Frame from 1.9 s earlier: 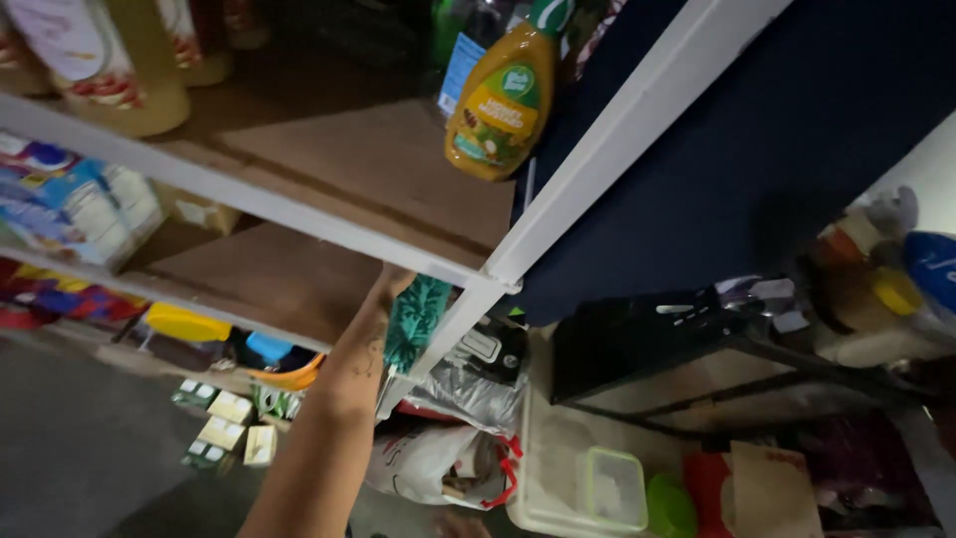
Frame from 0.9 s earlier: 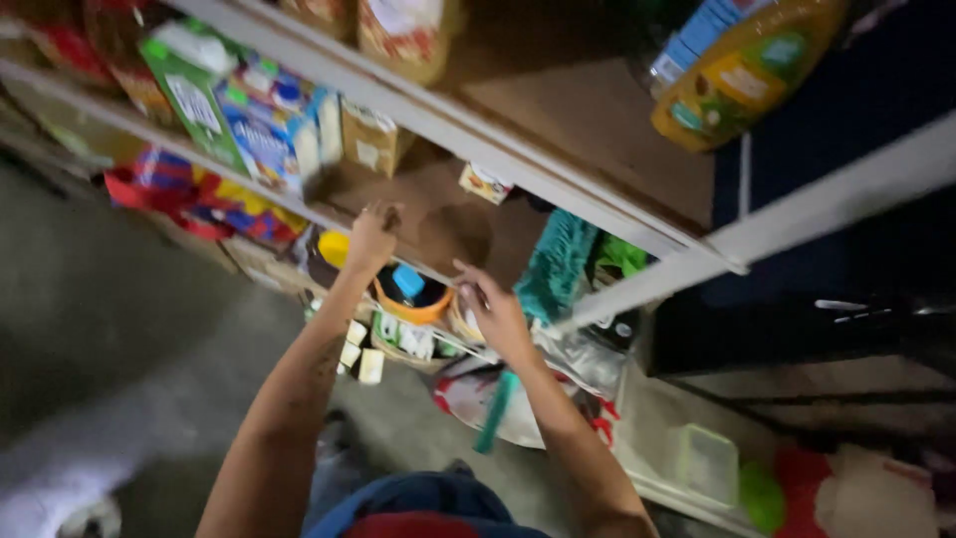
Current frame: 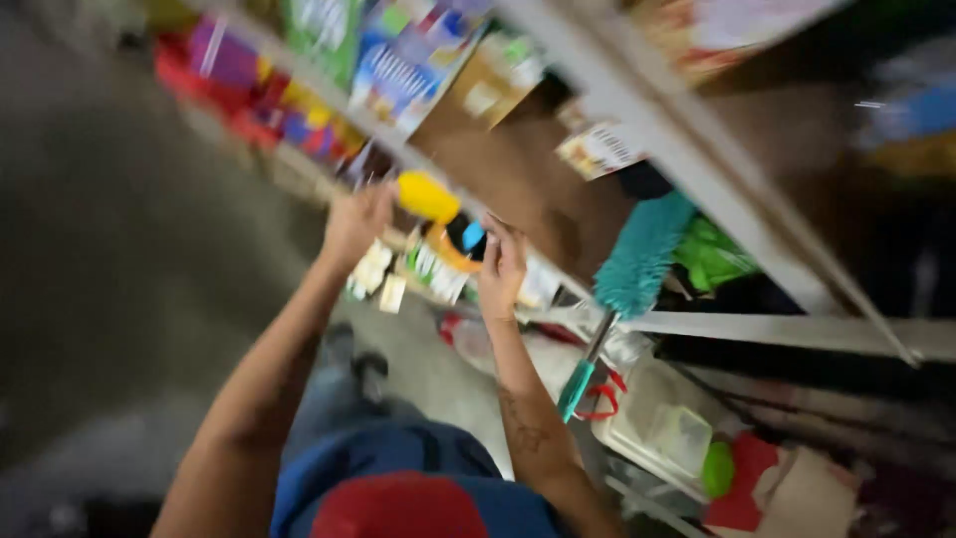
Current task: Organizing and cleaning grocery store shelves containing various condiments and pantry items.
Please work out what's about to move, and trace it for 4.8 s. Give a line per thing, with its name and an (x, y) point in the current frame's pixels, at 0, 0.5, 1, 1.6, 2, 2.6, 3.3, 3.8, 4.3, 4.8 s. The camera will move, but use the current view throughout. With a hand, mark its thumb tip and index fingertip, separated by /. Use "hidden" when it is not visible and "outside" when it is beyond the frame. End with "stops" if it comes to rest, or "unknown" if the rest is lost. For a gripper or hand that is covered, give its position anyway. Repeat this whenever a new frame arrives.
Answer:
green Arla organic milk carton: (358, 284) (358, 284) (358, 284) (334, 304) (398, 359) (539, 205) (502, 161) (505, 163) (531, 122) (531, 122)
left hand: (395, 200)/(394, 202) (334, 350)/(329, 354) (343, 380)/(342, 375) (329, 368)/(314, 345) (377, 376)/(369, 334) (503, 231)/(495, 191) (482, 200)/(481, 176) (482, 197)/(486, 164) (476, 195)/(485, 172) (291, 386)/(287, 377)
right hand: (486, 237)/(486, 216) (383, 348)/(378, 339) (335, 306)/(350, 275) (335, 320)/(344, 280) (408, 379)/(419, 333) (524, 222)/(544, 204) (508, 177)/(537, 168) (508, 190)/(525, 166) (504, 201)/(511, 184) (332, 323)/(329, 311)

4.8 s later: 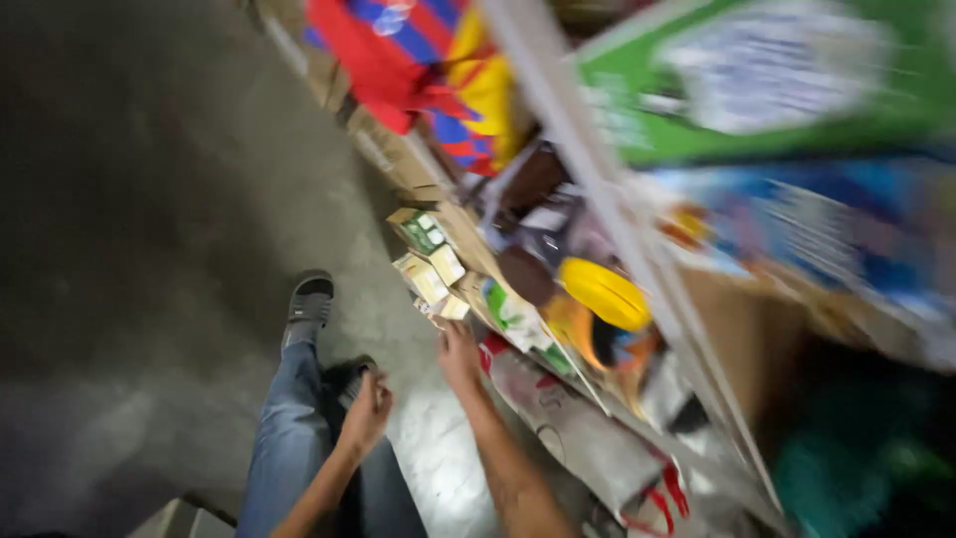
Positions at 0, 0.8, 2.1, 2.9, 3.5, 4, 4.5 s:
green Arla organic milk carton: (418, 230) (406, 249) (781, 231) (746, 191) (774, 217) (793, 224) (794, 227)
left hand: (388, 395)/(384, 381) (380, 373)/(382, 365) (790, 326)/(784, 294) (719, 279)/(719, 255) (721, 182)/(684, 141) (673, 166)/(649, 149) (684, 179)/(657, 169)
right hand: (441, 332)/(439, 317) (399, 264)/(411, 236) (859, 326)/(936, 294) (758, 286)/(806, 267) (760, 310)/(893, 255) (733, 271)/(802, 241) (722, 266)/(759, 248)

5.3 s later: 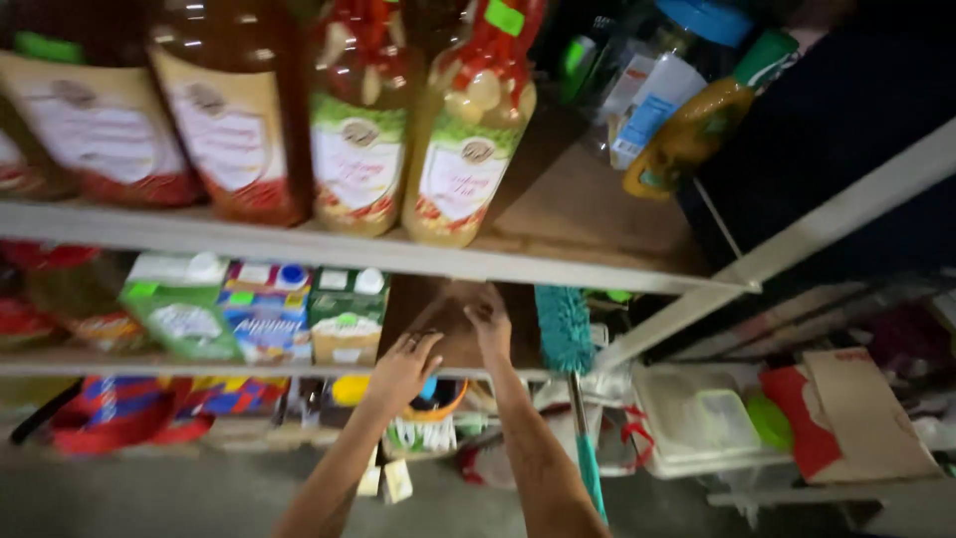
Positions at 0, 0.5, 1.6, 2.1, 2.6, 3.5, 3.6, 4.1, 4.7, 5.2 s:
green Arla organic milk carton: (348, 315) (348, 315) (348, 315) (357, 306) (355, 288) stops
cream Kirkland almond milk carton: (471, 293) (483, 286) (468, 293) (469, 284) (469, 284) (442, 279) (443, 278) (445, 272) (448, 257) (447, 254)
left hand: (436, 359)/(434, 335) (452, 346)/(435, 299) (413, 370)/(409, 351) (399, 361)/(391, 347) (398, 347)/(394, 344) (454, 316)/(449, 304) (454, 315)/(450, 303) (457, 310)/(453, 300) (461, 304)/(456, 291) (459, 291)/(446, 292)
right hand: (463, 307)/(481, 285) (491, 273)/(490, 267) (479, 332)/(499, 308) (406, 316)/(396, 314) (477, 311)/(506, 292) (486, 249)/(489, 240) (485, 249)/(488, 240) (478, 250)/(484, 242) (501, 205)/(492, 192) (476, 212)/(478, 199)

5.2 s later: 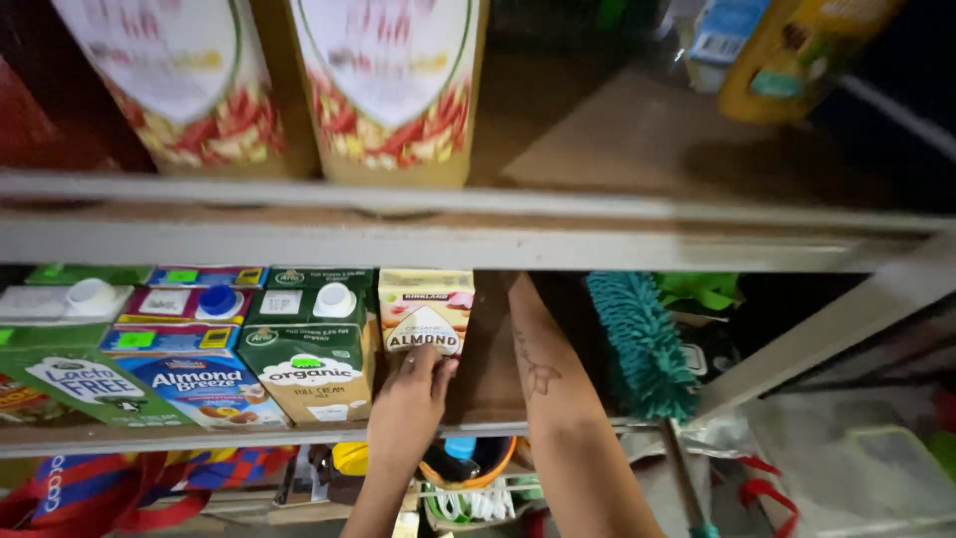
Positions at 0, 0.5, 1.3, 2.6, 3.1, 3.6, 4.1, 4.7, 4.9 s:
teal microfiber duster: (657, 386) (657, 386) (657, 386) (657, 386) (657, 386) (657, 386) (657, 386) (666, 432) (705, 524)
cream Kirkland almond milk carton: (426, 314) (408, 347) (365, 356) hidden hidden hidden hidden hidden hidden
cream Kirkland almond milk carton: hidden (509, 336) (420, 390) (392, 362) (388, 377) (377, 361) (390, 372) (401, 397) (401, 397)
left hand: (453, 363)/(435, 366) (428, 392)/(418, 388) (411, 472)/(382, 412) (425, 425)/(397, 387) (426, 423)/(382, 392) (395, 380)/(403, 375) (395, 390)/(406, 383) (514, 481)/(523, 440) (522, 523)/(531, 483)
right hand: (486, 239)/(488, 222) (506, 336)/(531, 304) (436, 444)/(431, 387) (419, 381)/(431, 342) (414, 373)/(437, 332) (416, 395)/(421, 325) (440, 320)/(416, 315) (682, 492)/(719, 442) outside

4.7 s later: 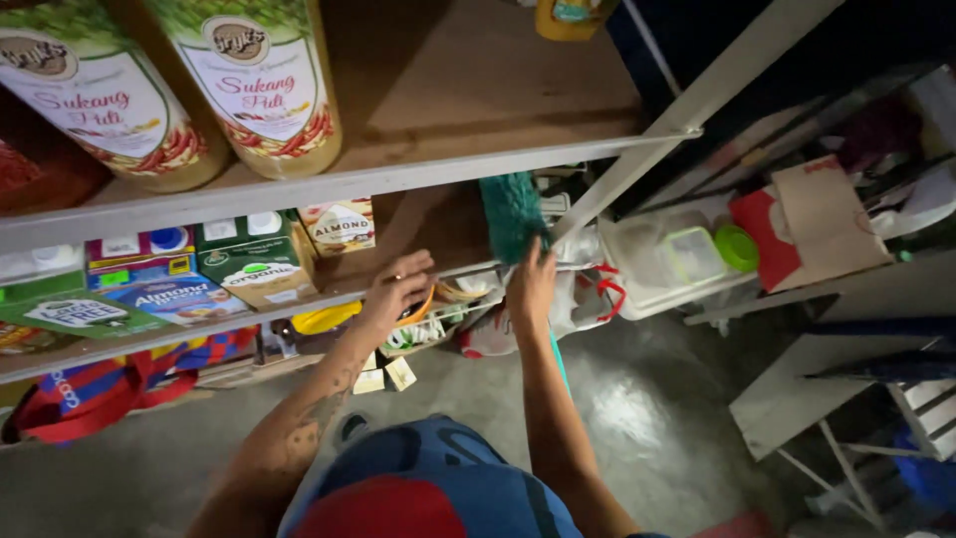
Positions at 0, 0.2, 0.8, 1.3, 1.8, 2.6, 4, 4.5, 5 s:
teal microfiber duster: (520, 242) (537, 291) (560, 293) (569, 262) (469, 230) (503, 275) (489, 244) stops
cream Kirkland almond milk carton: (400, 374) (400, 374) (400, 374) (400, 374) (400, 374) (400, 374) (400, 374) (401, 366) (426, 463)
left hand: (416, 276)/(422, 255) (422, 296)/(428, 276) (417, 312)/(412, 298) (422, 308)/(411, 290) (436, 289)/(416, 259) (438, 284)/(416, 258) (399, 412)/(403, 403) (416, 377)/(423, 367) (425, 467)/(431, 437)
right hand: (522, 271)/(541, 239) (538, 328)/(559, 295) (592, 288)/(568, 254) (540, 294)/(522, 264) (476, 235)/(477, 231) (523, 316)/(530, 278) (380, 515)/(392, 487) unknown

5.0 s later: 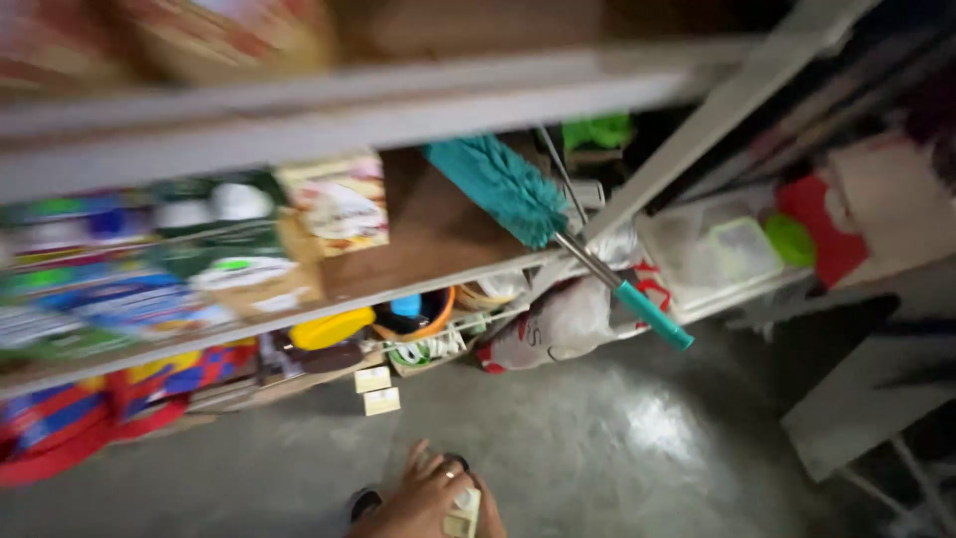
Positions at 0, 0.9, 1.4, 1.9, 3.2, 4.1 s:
cream Kirkland almond milk carton: (462, 513) (355, 255) (346, 258) (360, 250) stops
left hand: (462, 521)/(466, 479) (346, 304)/(326, 311) (313, 326)/(304, 328) (252, 349)/(208, 334) (167, 363)/(131, 370) outside
right hand: outside/(455, 514) (367, 294)/(378, 241) (366, 280)/(370, 224) (367, 287)/(371, 262) (349, 304)/(352, 274) (356, 301)/(356, 282)

